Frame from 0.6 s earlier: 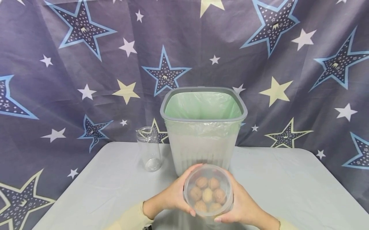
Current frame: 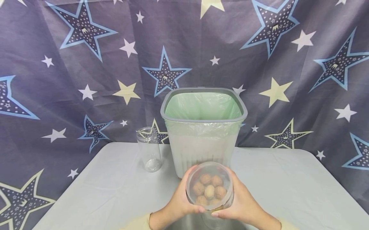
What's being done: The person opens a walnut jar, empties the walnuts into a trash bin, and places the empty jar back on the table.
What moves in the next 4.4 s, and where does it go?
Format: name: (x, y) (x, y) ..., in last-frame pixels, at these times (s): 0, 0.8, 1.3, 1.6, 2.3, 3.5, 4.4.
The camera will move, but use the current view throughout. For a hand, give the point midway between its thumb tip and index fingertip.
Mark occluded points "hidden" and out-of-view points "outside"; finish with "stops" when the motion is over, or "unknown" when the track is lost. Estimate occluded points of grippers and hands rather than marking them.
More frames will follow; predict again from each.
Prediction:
clear plastic walnut jar: (210, 190) (211, 189) (212, 189) (214, 189) (213, 200) (211, 207) (212, 202)
large translucent jar lid: (209, 186) (209, 185) (211, 184) (212, 186) (210, 197) (209, 204) (210, 199)
left hand: (197, 183) (198, 185) (194, 185) (193, 186) (189, 190) (192, 198) (194, 193)
right hand: (211, 187) (210, 187) (212, 187) (214, 187) (213, 197) (212, 202) (213, 199)

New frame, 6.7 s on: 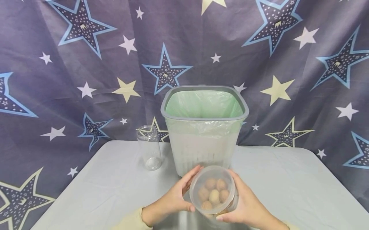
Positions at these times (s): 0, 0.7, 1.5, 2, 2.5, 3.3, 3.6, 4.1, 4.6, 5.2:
clear plastic walnut jar: (215, 194) (210, 204) (211, 203) (213, 198) (215, 192) (216, 202) (212, 209) (213, 211) (212, 210) (212, 206)
large translucent jar lid: (212, 190) (207, 202) (208, 199) (211, 194) (212, 188) (214, 197) (210, 205) (210, 210) (209, 209) (210, 202)
left hand: (193, 183) (192, 196) (192, 195) (197, 191) (199, 187) (194, 191) (192, 198) (195, 203) (193, 202) (192, 198)
right hand: (215, 190) (209, 199) (210, 198) (214, 194) (214, 189) (217, 196) (213, 203) (212, 205) (212, 204) (212, 200)

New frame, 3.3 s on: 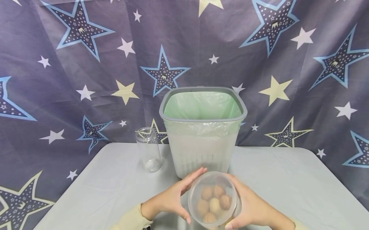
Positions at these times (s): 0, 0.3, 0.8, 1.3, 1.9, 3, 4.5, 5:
clear plastic walnut jar: (215, 203) (212, 210) (212, 213) (211, 212) (211, 207) (213, 188) (211, 209) (212, 209)
large translucent jar lid: (213, 199) (209, 207) (210, 211) (209, 211) (210, 204) (211, 183) (209, 206) (210, 206)
left hand: (193, 192) (191, 200) (194, 205) (192, 203) (191, 200) (197, 182) (193, 199) (193, 199)
right hand: (216, 197) (213, 204) (211, 207) (211, 205) (211, 201) (213, 186) (213, 203) (212, 202)

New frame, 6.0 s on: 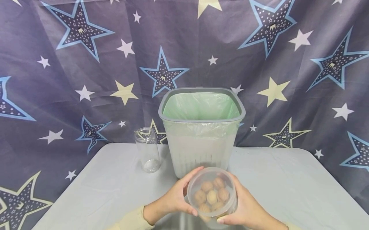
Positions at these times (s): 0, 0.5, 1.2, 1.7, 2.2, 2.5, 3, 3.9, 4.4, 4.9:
clear plastic walnut jar: (212, 196) (211, 192) (211, 192) (215, 192) (219, 192) (222, 191) (225, 190) (230, 189) (236, 187) (248, 180)
large translucent jar lid: (211, 192) (211, 187) (208, 187) (202, 186) (191, 185) (183, 185) (170, 187) (164, 192) stops
left hand: (195, 186) (197, 184) (195, 185) (189, 185) (179, 184) (172, 184) (160, 185) (154, 188) (153, 186) (155, 177)
right hand: (215, 193) (213, 190) (212, 190) (215, 190) (218, 190) (221, 189) (225, 188) (230, 188) (236, 187) (248, 180)

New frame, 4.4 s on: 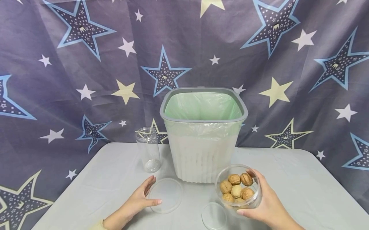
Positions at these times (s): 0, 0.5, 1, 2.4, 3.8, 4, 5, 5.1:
clear plastic walnut jar: (238, 188) (250, 181) (257, 171) (272, 124) (275, 107) (274, 101) (257, 83) (255, 81)
left hand: (154, 187) (156, 177) (157, 153) (167, 95) (172, 103) stops
right hand: (238, 188) (250, 181) (257, 170) (274, 124) (276, 105) (275, 99) (258, 85) (256, 84)

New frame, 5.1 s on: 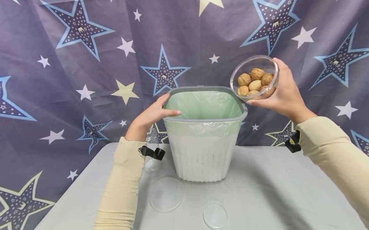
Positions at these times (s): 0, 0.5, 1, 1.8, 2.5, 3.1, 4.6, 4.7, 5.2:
clear plastic walnut jar: (255, 80) (242, 77) (229, 82) (223, 83) (226, 82) (228, 82) stops
right hand: (255, 82) (243, 81) (230, 84) (223, 84) (227, 84) (230, 84) stops

